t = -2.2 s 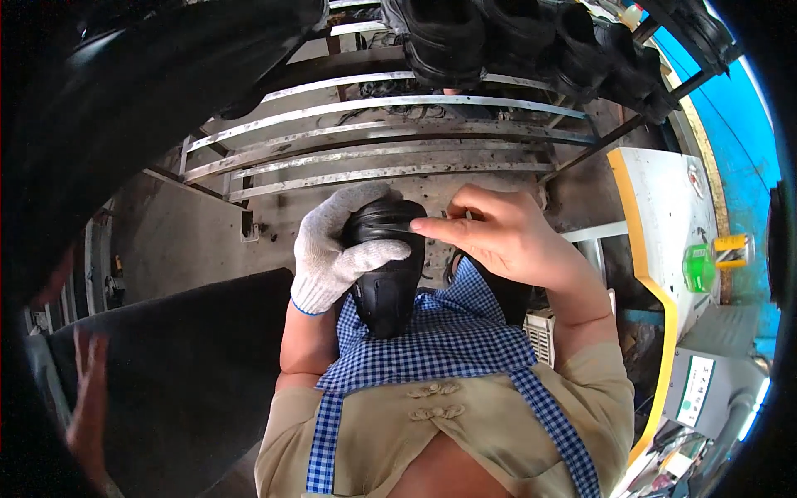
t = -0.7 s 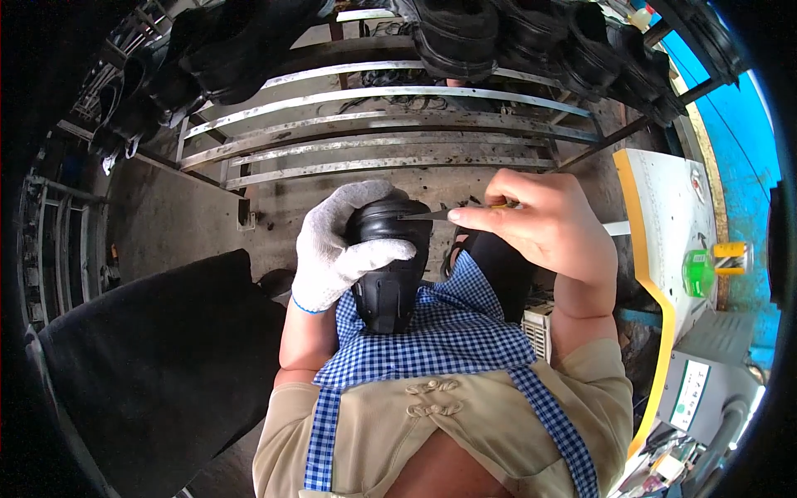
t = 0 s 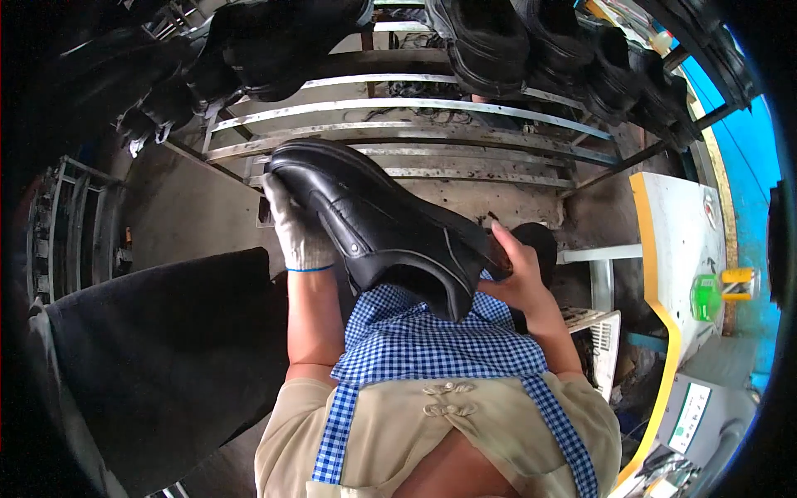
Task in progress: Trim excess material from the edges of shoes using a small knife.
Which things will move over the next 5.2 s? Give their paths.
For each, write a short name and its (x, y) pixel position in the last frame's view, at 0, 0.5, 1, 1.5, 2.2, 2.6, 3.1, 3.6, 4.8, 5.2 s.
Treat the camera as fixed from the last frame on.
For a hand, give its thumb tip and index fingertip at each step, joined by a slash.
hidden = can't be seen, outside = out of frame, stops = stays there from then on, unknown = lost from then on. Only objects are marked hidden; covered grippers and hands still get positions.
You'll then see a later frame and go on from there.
small knife with yellow handle: (488, 224) (559, 202) (530, 217) (669, 88) hidden hidden (625, 179) (498, 281) (466, 278) (489, 263)
black leather shoe: (386, 227) (436, 186) (421, 211) (471, 218) hidden hidden hidden hidden hidden hidden
black leather shoe: hidden hidden hidden hidden hidden hidden hidden (415, 170) (424, 288) (430, 288)
left hand: (264, 179)/(298, 155) (299, 171)/(331, 155) (322, 211)/(316, 172) (323, 211)/(341, 159) (359, 245)/(368, 222) (350, 248)/(358, 227) (365, 240)/(377, 219) (358, 132)/(353, 102) (478, 279)/(476, 215) (474, 284)/(477, 223)
right hand: (468, 286)/(485, 224) (520, 241)/(516, 188) (498, 255)/(514, 176) (538, 288)/(548, 210) unknown

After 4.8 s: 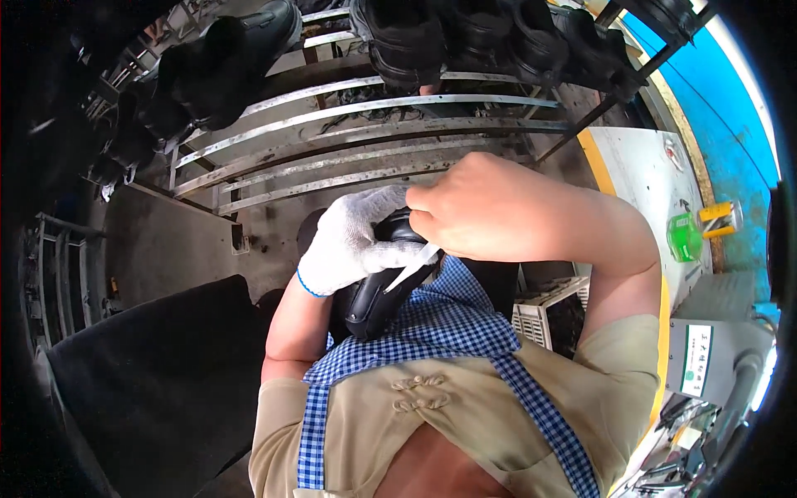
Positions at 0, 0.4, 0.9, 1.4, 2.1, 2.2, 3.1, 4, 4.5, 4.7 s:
small knife with yellow handle: (418, 261) (439, 244) (419, 247) (403, 249) (422, 242) (421, 238) (429, 234) (437, 179) (424, 175) (417, 172)
black leather shoe: (386, 280) (393, 279) (386, 278) (375, 274) (386, 281) (381, 284) (380, 286) (331, 233) (346, 177) (352, 179)
left hand: (430, 260)/(420, 201) (427, 266)/(423, 209) (419, 257)/(418, 210) (408, 256)/(404, 218) (422, 264)/(415, 220) (420, 260)/(412, 215) (419, 268)/(418, 218) (293, 208)/(274, 154) (271, 204)/(296, 183) (319, 212)/(328, 194)
right hand: (445, 233)/(444, 220) (451, 240)/(450, 221) (440, 242)/(438, 224) (420, 242)/(418, 222) (434, 240)/(432, 229) (433, 236)/(430, 224) (435, 230)/(433, 219) (408, 199)/(418, 181) (378, 231)/(399, 115) (366, 206)/(390, 106)

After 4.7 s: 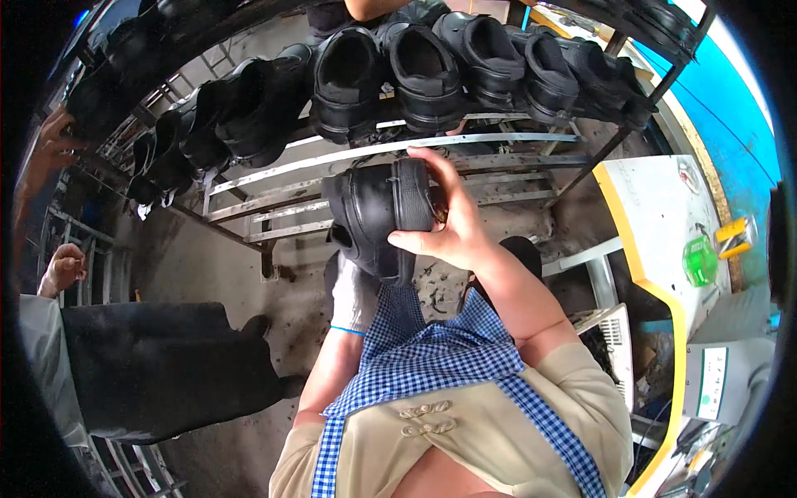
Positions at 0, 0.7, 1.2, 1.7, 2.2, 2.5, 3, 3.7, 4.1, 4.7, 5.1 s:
small knife with yellow handle: (440, 214) (417, 248) (392, 265) (428, 264) (446, 262) (459, 253) (479, 239) (503, 222) hidden hidden hidden
black leather shoe: (380, 218) (372, 222) (360, 228) (372, 241) (364, 231) (370, 242) (390, 238) (395, 232) (441, 206) hidden hidden
left hand: (349, 247)/(358, 231) (377, 237)/(381, 209) (398, 248)/(391, 228) (398, 253)/(403, 234) (358, 241)/(368, 219) (413, 281)/(409, 261) (322, 280)/(277, 255) (282, 233)/(290, 210) (267, 276)/(293, 216) (337, 281)/(346, 260) (316, 287)/(322, 269)
right hand: (393, 244)/(414, 152) (406, 234)/(393, 213) (414, 232)/(415, 226) (426, 237)/(429, 227) (440, 268)/(451, 257) (424, 272)/(415, 213) (482, 251)/(428, 245) (476, 260)/(469, 236) (524, 265)/(524, 225) unknown

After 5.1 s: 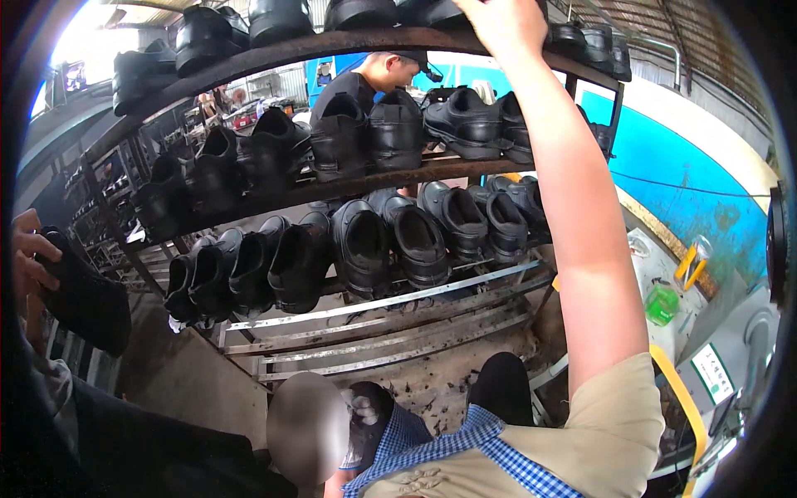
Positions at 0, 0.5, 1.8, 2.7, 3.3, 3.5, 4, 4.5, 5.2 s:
small knife with yellow handle: hidden hidden (443, 368) (433, 368) (430, 373) (432, 368) (441, 366) (439, 363) (483, 337)
black leather shoe: (438, 12) (510, 27) hidden hidden hidden hidden hidden hidden hidden
black leather shoe: (361, 12) (361, 22) (407, 410) (407, 413) (407, 414) (408, 414) (409, 415) (408, 414) (427, 363)
left hand: (344, 408)/(347, 395) (353, 405)/(355, 394) (409, 391)/(392, 353) (406, 399)/(385, 363) (409, 398)/(392, 366) (410, 398)/(393, 367) (410, 399)/(394, 368) (404, 399)/(386, 365) (376, 387)/(372, 374)
right hand: outside (353, 21)/outside (445, 364)/(429, 356) (459, 369)/(433, 364) (453, 374)/(429, 372) (454, 372)/(430, 368) (468, 367)/(447, 363) (458, 372)/(443, 354) (444, 381)/(455, 317)

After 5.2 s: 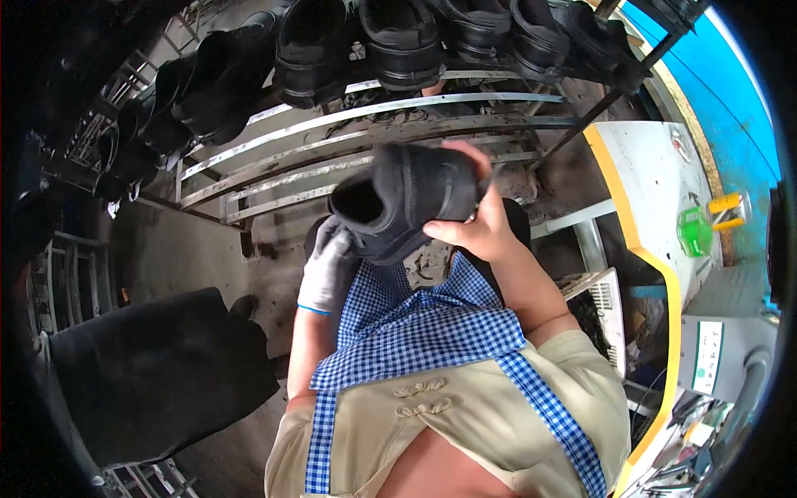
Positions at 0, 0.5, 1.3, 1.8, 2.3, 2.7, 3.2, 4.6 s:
small knife with yellow handle: (486, 182) (437, 232) (440, 254) (419, 254) (443, 213) (347, 210) (346, 217) (369, 160)
black leather shoe: (405, 199) (374, 234) (368, 230) (359, 230) (309, 215) (293, 227) (281, 235) (327, 217)
left hand: (335, 231)/(335, 209) (351, 236)/(377, 212) (353, 239)/(366, 209) (372, 240)/(375, 218) (303, 241)/(290, 208) (326, 236)/(305, 209) (335, 232)/(320, 212) (349, 235)/(341, 206)
right hand: (421, 237)/(447, 143) (412, 268)/(395, 186) (411, 216)/(408, 207) (399, 236)/(401, 217) (418, 228)/(408, 201) (382, 240)/(352, 216) (374, 254)/(349, 225) (381, 203)/(373, 166)

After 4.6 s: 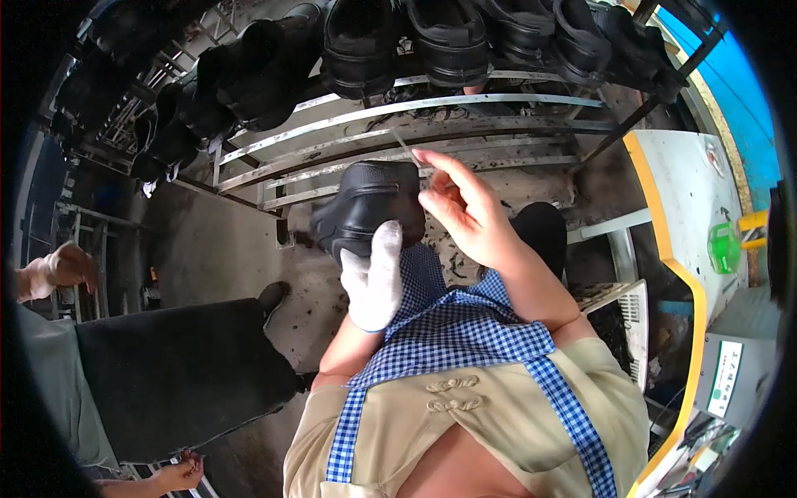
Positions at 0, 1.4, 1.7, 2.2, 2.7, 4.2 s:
small knife with yellow handle: (412, 154) hidden hidden hidden hidden (404, 287)
black leather shoe: (367, 209) (394, 212) (421, 211) (437, 186) outside hidden
left hand: (389, 228)/(382, 199) (301, 201)/(294, 180) (366, 225)/(309, 173) (306, 177)/(320, 152) (286, 237)/(314, 192) (205, 232)/(216, 173)
right hand: (423, 198)/(415, 161) (488, 266)/(500, 186) (493, 251)/(496, 199) (549, 223)/(520, 192) (705, 185)/(673, 88) (433, 257)/(413, 255)

